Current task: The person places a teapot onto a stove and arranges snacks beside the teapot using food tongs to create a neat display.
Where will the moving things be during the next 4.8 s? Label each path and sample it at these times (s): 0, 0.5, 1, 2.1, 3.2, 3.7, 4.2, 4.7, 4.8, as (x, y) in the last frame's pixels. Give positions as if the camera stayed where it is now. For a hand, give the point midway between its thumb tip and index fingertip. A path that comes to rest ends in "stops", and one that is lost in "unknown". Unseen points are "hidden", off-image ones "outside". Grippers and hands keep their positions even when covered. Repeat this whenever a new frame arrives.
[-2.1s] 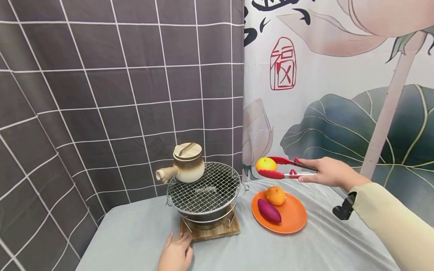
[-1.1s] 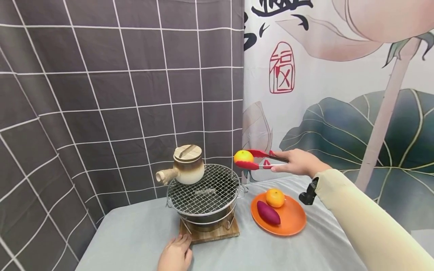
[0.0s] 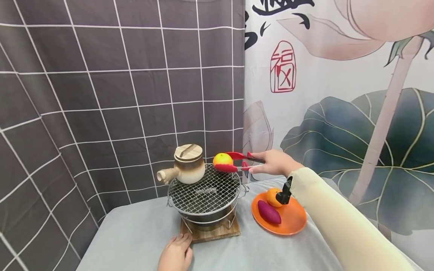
red-tipped metal tongs: (242, 162) (238, 164) (235, 167) (239, 167) (262, 164) (278, 171) (292, 178) (297, 186) (298, 187)
orange mandarin: (223, 162) (218, 165) stops
right hand: (253, 163) (248, 165) (246, 168) (249, 168) (274, 167) (291, 173) (304, 183) (311, 191) (312, 193)

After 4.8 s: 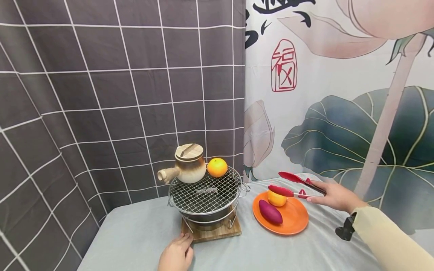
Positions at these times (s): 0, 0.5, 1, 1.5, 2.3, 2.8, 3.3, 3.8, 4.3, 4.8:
red-tipped metal tongs: (299, 187) (299, 194) (300, 200) (299, 202) (297, 201) (298, 199) (299, 194) (298, 190) (294, 185) (290, 180)
orange mandarin: (277, 198) (277, 198) (277, 198) (277, 198) (277, 196) (278, 195) (278, 190) (276, 185) (271, 181) (267, 177)
right hand: (313, 192) (314, 200) (314, 205) (313, 206) (311, 207) (312, 205) (313, 200) (313, 195) (309, 190) (304, 184)

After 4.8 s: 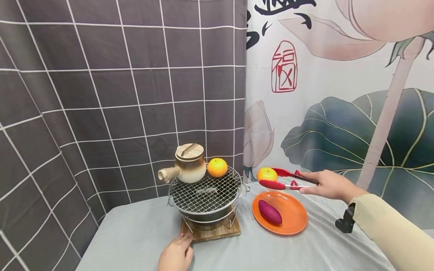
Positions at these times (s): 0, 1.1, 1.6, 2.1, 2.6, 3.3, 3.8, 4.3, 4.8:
red-tipped metal tongs: (290, 181) (278, 174) (272, 173) (265, 175) (260, 178) (256, 180) stops
orange mandarin: (267, 177) (253, 171) (247, 171) (239, 175) (233, 177) (230, 180) stops
right hand: (304, 184) (292, 176) (286, 174) (278, 177) (272, 179) (268, 181) (266, 181) stops

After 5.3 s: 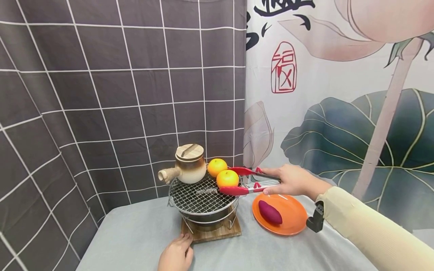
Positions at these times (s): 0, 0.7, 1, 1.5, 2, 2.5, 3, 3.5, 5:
red-tipped metal tongs: (254, 181) (260, 178) (267, 179) (282, 183) (289, 191) (292, 204) (294, 215) (292, 219) (293, 198)
purple sweet potato: (270, 212) (270, 212) (270, 212) (270, 212) (270, 212) (270, 212) (270, 212) (270, 212) (272, 190)
right hand: (265, 182) (273, 180) (279, 180) (294, 185) (302, 194) (305, 208) (308, 221) (307, 226) (307, 204)

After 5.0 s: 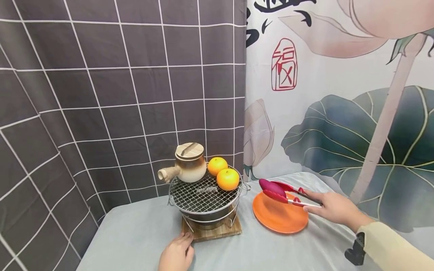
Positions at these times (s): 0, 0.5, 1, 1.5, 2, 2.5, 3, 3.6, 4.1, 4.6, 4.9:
red-tipped metal tongs: (294, 196) (292, 181) (284, 173) (274, 170) (266, 170) (255, 173) (246, 177) (234, 187) (229, 194) stops
purple sweet potato: (273, 189) (270, 174) (261, 166) (249, 165) (239, 165) (229, 170) (219, 175) (206, 185) (202, 194) stops
right hand: (307, 203) (306, 186) (299, 177) (288, 173) (280, 174) (269, 176) (259, 180) (246, 189) (241, 196) stops

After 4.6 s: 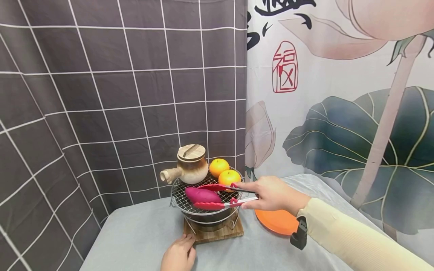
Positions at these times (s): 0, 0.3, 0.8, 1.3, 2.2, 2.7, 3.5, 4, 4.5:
red-tipped metal tongs: (230, 196) (229, 197) (229, 196) (227, 195) (227, 192) (226, 191) (231, 185) (246, 175) (266, 166)
right hand: (241, 199) (240, 198) (239, 197) (238, 196) (237, 194) (237, 192) (243, 185) (259, 177) (280, 169)

